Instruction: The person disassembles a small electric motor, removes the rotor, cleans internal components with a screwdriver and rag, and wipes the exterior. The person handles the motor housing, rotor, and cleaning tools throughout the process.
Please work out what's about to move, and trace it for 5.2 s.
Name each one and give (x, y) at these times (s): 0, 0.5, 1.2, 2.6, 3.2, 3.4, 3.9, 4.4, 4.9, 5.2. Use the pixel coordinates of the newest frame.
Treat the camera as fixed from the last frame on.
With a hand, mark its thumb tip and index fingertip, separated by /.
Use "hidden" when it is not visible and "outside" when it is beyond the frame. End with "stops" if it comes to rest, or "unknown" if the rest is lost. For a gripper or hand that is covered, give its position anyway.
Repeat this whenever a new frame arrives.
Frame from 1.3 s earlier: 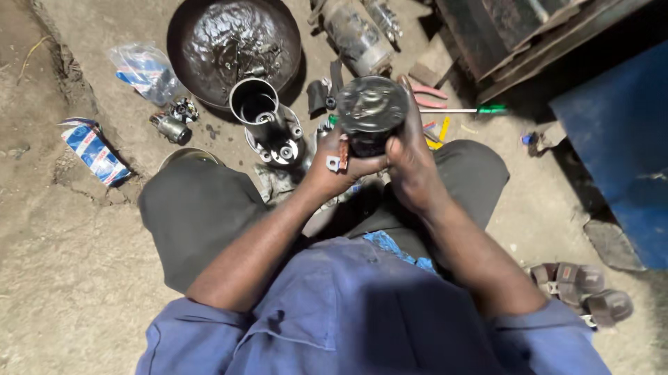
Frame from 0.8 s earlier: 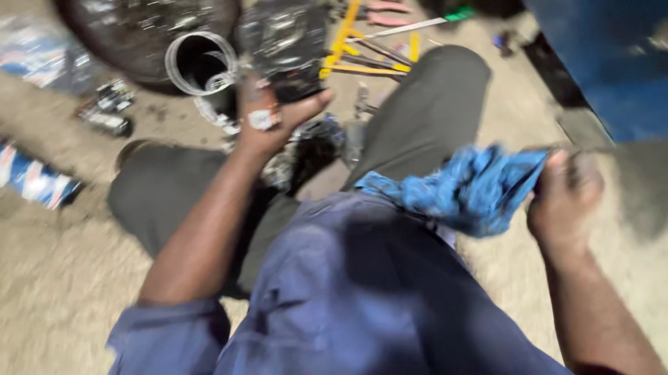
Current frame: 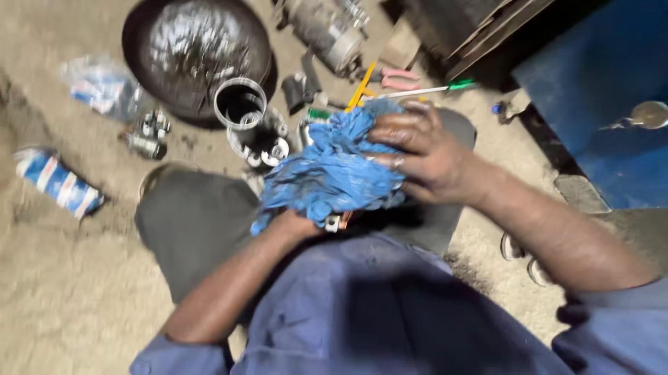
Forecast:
motor rotor with black end cap: (318, 140) (323, 164) (321, 153) (334, 169) (324, 167) (315, 158) (306, 153) (298, 147) (318, 173) (322, 156)
blue cloth rag: (334, 169) (334, 127) (371, 108) (352, 139) (339, 140) (335, 134) (324, 156) (387, 174) (334, 149) (414, 177)
left hand: (362, 200)/(368, 165) (337, 185)/(320, 130) (347, 184)/(305, 113) (346, 192)/(322, 130) (345, 194)/(304, 129) (343, 184)/(289, 125) (320, 172)/(290, 136) (319, 174)/(273, 110) (345, 181)/(301, 138) (346, 185)/(308, 131)
right hand: (390, 180)/(368, 160) (375, 161)/(359, 135) (371, 134)/(361, 78) (360, 164)/(357, 134) (357, 194)/(337, 127) (341, 188)/(336, 137) (332, 188)/(345, 139) (404, 164)/(397, 144) (360, 182)/(357, 154) (368, 221)/(357, 189)

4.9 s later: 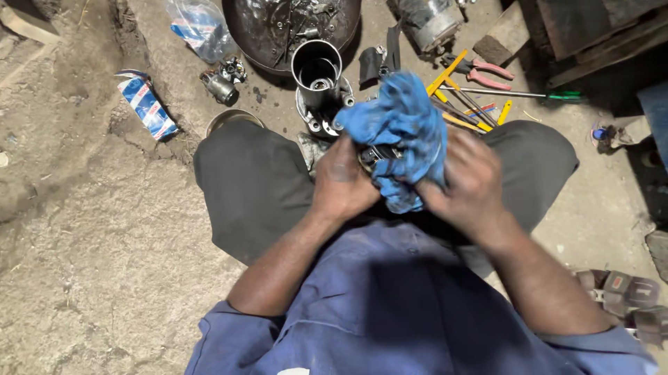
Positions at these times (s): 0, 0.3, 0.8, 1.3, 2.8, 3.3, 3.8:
motor rotor with black end cap: (378, 156) (387, 139) hidden hidden (382, 88) (386, 115) (395, 115)
blue cloth rag: (402, 135) (480, 187) (400, 186) (388, 176) (425, 61) (522, 66) (566, 108)
left hand: (402, 171)/(370, 116) (403, 176)/(380, 110) (410, 199)/(395, 129) (393, 192)/(376, 121) (406, 104)/(368, 54) (331, 71)/(418, 88) (417, 106)/(391, 78)
right hand: (418, 177)/(425, 147) (415, 219)/(413, 183) (434, 212)/(440, 186) (419, 198)/(425, 157) (405, 116)/(403, 87) (526, 90)/(549, 61) (620, 83)/(602, 72)

